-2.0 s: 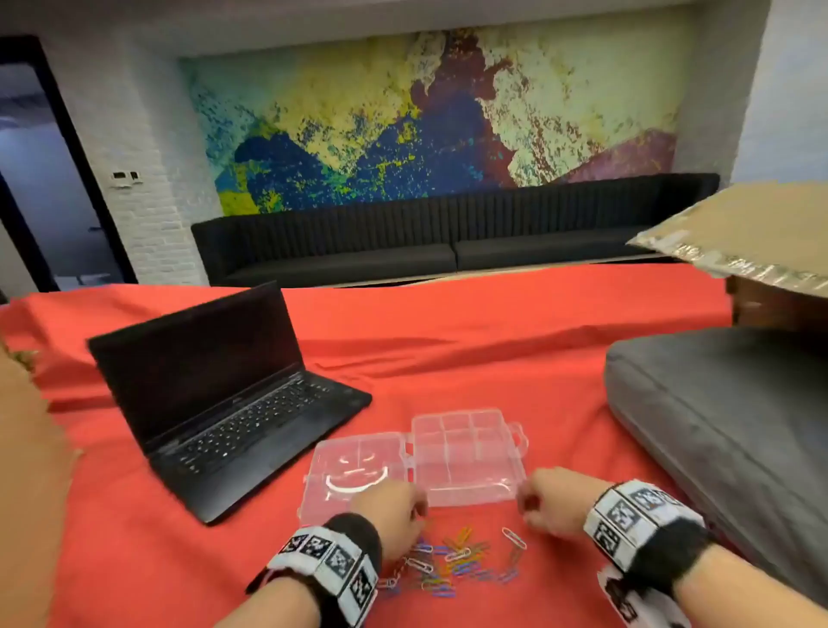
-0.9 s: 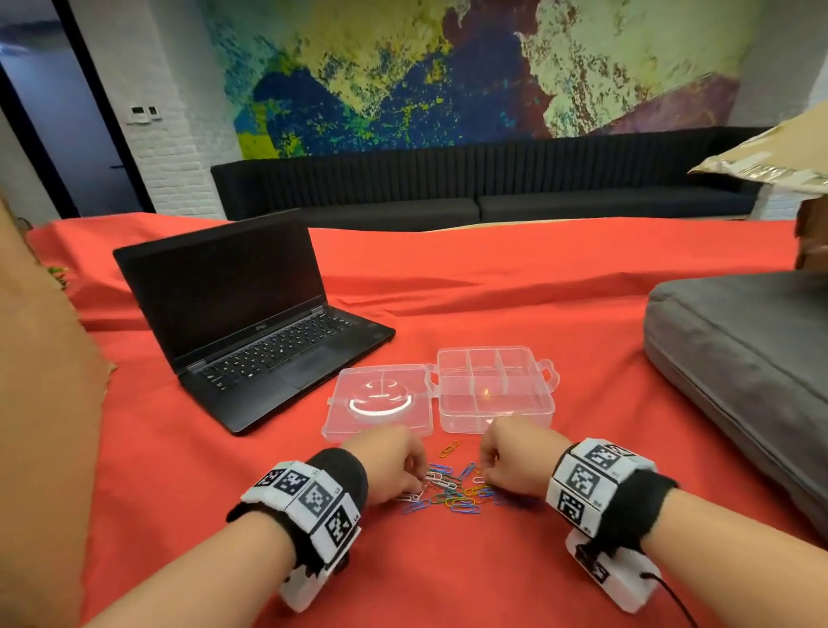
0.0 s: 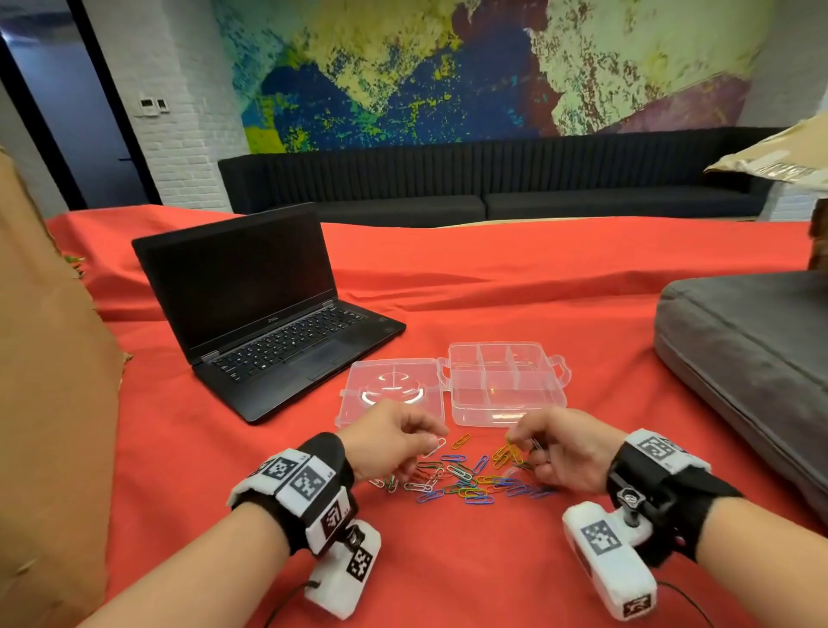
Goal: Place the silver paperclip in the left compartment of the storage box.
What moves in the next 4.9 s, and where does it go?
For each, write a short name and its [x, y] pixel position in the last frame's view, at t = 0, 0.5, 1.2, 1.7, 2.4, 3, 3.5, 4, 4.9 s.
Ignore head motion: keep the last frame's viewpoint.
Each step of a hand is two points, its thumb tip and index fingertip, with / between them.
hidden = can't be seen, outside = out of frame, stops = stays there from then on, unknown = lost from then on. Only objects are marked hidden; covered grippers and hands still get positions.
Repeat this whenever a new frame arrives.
bunch of silver paperclips: [436, 447] [384, 447] hidden hidden hidden [342, 444] [336, 443] hidden hidden
left hand: [434, 440]/[447, 437] [391, 434]/[398, 436] [422, 479]/[420, 474] [423, 463]/[420, 468] [420, 484]/[414, 488] [356, 442]/[348, 435] [352, 440]/[364, 430] [369, 476]/[365, 478] [393, 497]/[397, 487]
right hand: [510, 443]/[517, 435] [481, 417]/[467, 438] [523, 447]/[514, 441] [518, 461]/[526, 473] [460, 470]/[464, 474] [469, 460]/[478, 474] [443, 440]/[448, 450] [458, 478]/[450, 478] [470, 468]/[458, 487]

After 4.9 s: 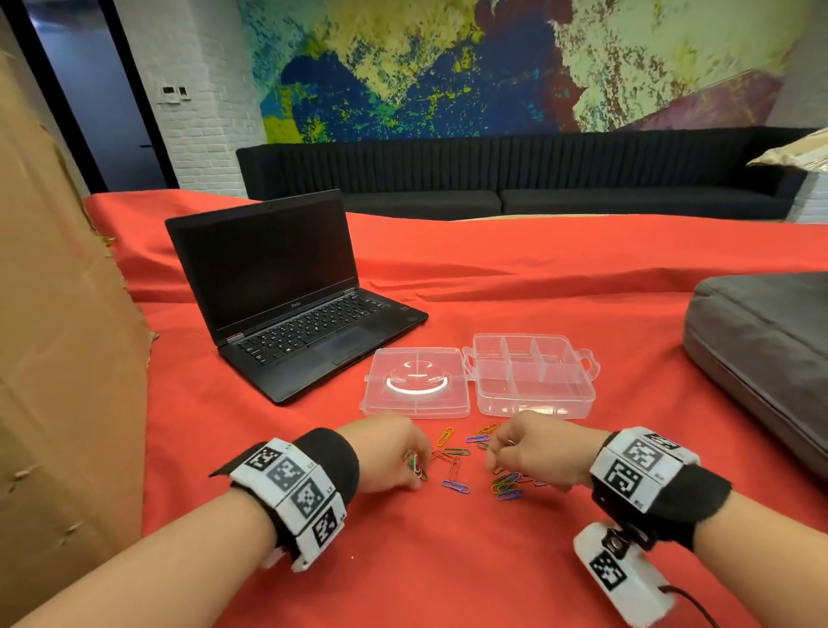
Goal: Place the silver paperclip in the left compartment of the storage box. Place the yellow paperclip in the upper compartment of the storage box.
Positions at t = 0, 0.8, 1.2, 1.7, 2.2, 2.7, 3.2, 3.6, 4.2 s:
bunch of silver paperclips: hidden hidden [602, 387] [523, 358] [497, 394] stops
bunch of yellow paperclips: hidden hidden hidden hidden hidden hidden [627, 413] [618, 434] [605, 459]
left hand: [423, 480]/[425, 471] [471, 352]/[465, 359] [489, 351]/[492, 358] [469, 335]/[471, 344] [430, 418]/[448, 420] [444, 429]/[439, 424] [471, 392]/[477, 394] [492, 425]/[480, 422] [473, 415]/[467, 413]
right hand: [501, 455]/[488, 473] [567, 394]/[548, 397] [572, 360]/[569, 360] [519, 314]/[510, 336] [533, 357]/[531, 363] [541, 440]/[537, 438] [611, 405]/[611, 403] [587, 442]/[581, 441] [612, 452]/[614, 446]

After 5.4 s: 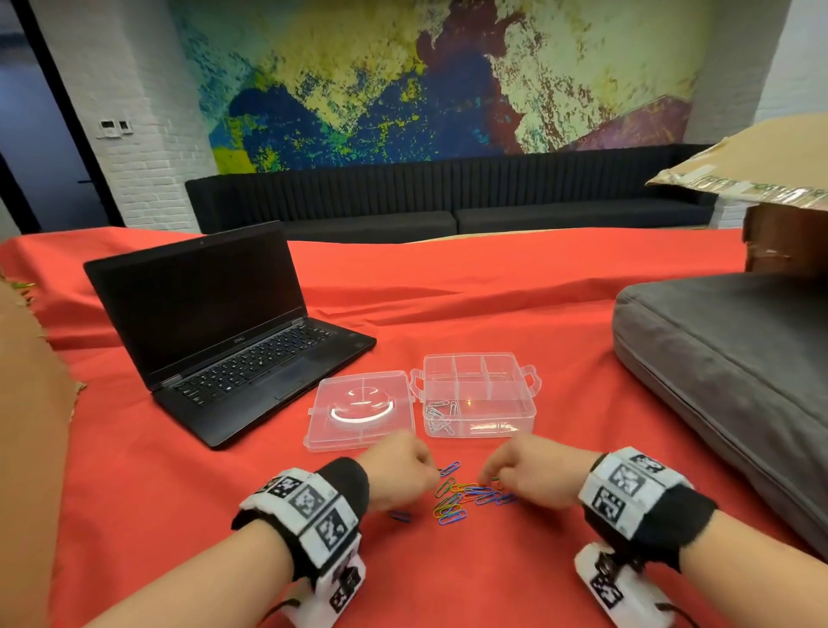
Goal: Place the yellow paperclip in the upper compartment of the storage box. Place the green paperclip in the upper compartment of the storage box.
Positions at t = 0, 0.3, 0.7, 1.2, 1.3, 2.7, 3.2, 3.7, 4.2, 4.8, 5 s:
bunch of yellow paperclips: hidden hidden hidden hidden hidden [475, 418] [518, 323] [495, 341] [450, 354] [442, 377] [442, 377]
bunch of yellow paperclips: hidden hidden [405, 479] [358, 422] [343, 423] [338, 421] [395, 394] [438, 375] [438, 375] hidden hidden
left hand: [432, 473]/[431, 486] [428, 500]/[425, 507] [400, 487]/[391, 489] [358, 436]/[329, 434] [348, 433]/[320, 432] [337, 421]/[312, 427] [428, 353]/[417, 345] [430, 330]/[428, 339] [396, 365]/[399, 369] [359, 448]/[369, 443] [370, 464]/[379, 458]
right hand: [501, 470]/[477, 482] [503, 475]/[487, 483] [475, 469]/[482, 475] [427, 445]/[422, 455] [414, 458]/[398, 471] [458, 409]/[457, 413] [495, 308]/[502, 310] [482, 323]/[481, 322] [447, 316]/[440, 314] [477, 434]/[469, 443] [468, 455]/[454, 459]

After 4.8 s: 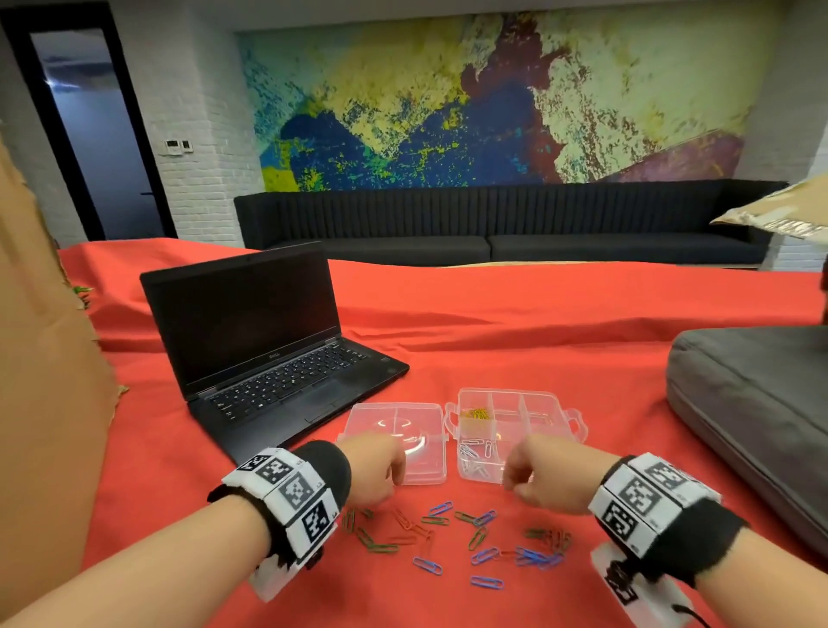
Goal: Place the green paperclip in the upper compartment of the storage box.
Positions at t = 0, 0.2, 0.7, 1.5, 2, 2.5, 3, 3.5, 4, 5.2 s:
bunch of green paperclips: hidden hidden hidden [541, 490] [516, 493] [492, 496] [469, 499] hidden hidden [570, 381]
bunch of green paperclips: hidden hidden hidden hidden hidden [362, 513] [359, 520] [308, 487] [312, 498] hidden
left hand: [389, 485]/[399, 479] [401, 505]/[409, 498] [432, 511]/[430, 516] [409, 529]/[411, 532] [404, 512]/[407, 515] [340, 475]/[350, 474] [354, 516]/[355, 511] [310, 487]/[315, 484] [355, 477]/[324, 476] [502, 390]/[501, 391]
right hand: [519, 483]/[507, 492] [506, 505]/[490, 507] [549, 522]/[529, 528] [527, 486]/[524, 475] [484, 538]/[489, 538] [464, 480]/[470, 500] [452, 491]/[455, 497] [409, 531]/[406, 536] [423, 528]/[426, 544] [569, 358]/[546, 369]

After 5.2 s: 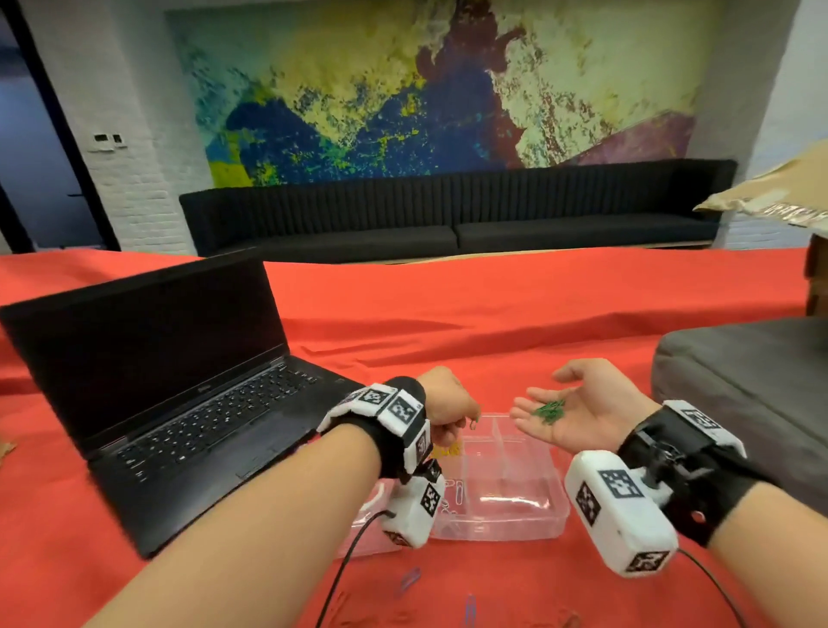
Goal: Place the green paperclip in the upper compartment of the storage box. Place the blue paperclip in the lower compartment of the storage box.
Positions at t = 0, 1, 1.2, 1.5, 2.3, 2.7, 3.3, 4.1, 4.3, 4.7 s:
bunch of green paperclips: [550, 410] [485, 452] stops
left hand: [470, 421]/[469, 423] [407, 499]/[408, 520] [405, 537]/[408, 548] [422, 510]/[428, 489] [457, 512]/[433, 514] [458, 514]/[435, 518] [458, 510]/[437, 513] [457, 518]/[434, 526] [459, 519]/[435, 521] [454, 513]/[433, 515]
right hand: [547, 380]/[521, 393] [515, 441]/[508, 448] [515, 494]/[511, 503] [567, 471]/[545, 483] [525, 506]/[529, 486] [531, 509]/[538, 505] [549, 496]/[548, 513] [546, 507]/[527, 524] [550, 503]/[546, 522] [497, 441]/[499, 441]

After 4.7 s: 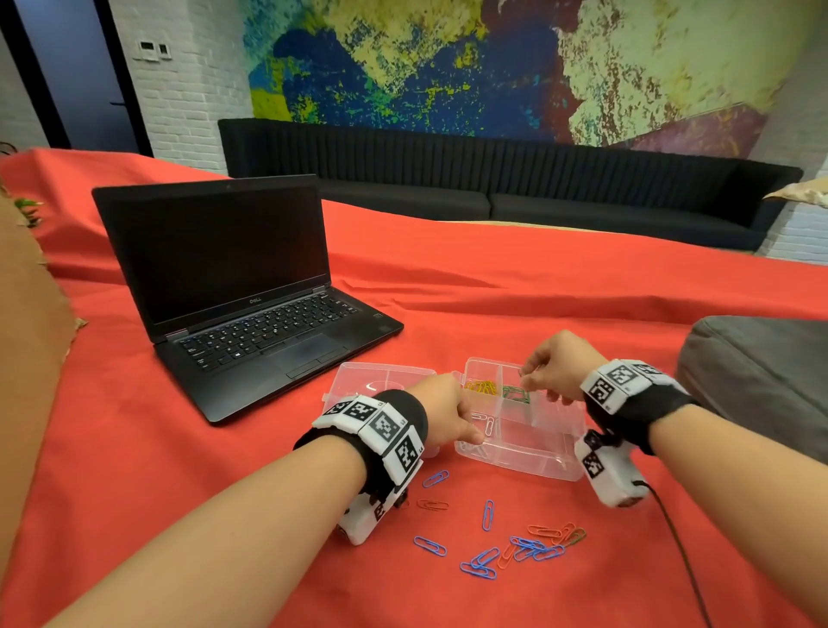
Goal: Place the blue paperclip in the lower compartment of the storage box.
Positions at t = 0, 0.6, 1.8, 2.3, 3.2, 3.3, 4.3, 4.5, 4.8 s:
bunch of blue paperclips: hidden hidden [441, 546] [439, 503] [486, 574] [482, 572] [484, 508] [482, 500] [480, 486]
bunch of blue paperclips: [536, 549] [536, 549] [536, 549] [533, 549] [619, 516] [610, 514] hidden hidden hidden
left hand: [483, 436]/[461, 436] [449, 479]/[437, 473] [436, 541]/[424, 532] [451, 466]/[453, 490] [481, 571]/[468, 567] [472, 568]/[461, 578] [484, 519]/[489, 501] [489, 498]/[476, 502] [484, 478]/[481, 492]
right hand: [528, 385]/[529, 386] [543, 536]/[538, 537] [569, 533]/[571, 544] [538, 564]/[531, 532] [612, 489]/[637, 524] [588, 485]/[613, 512] [585, 547]/[574, 541] [584, 549]/[578, 548] [584, 551]/[582, 554]

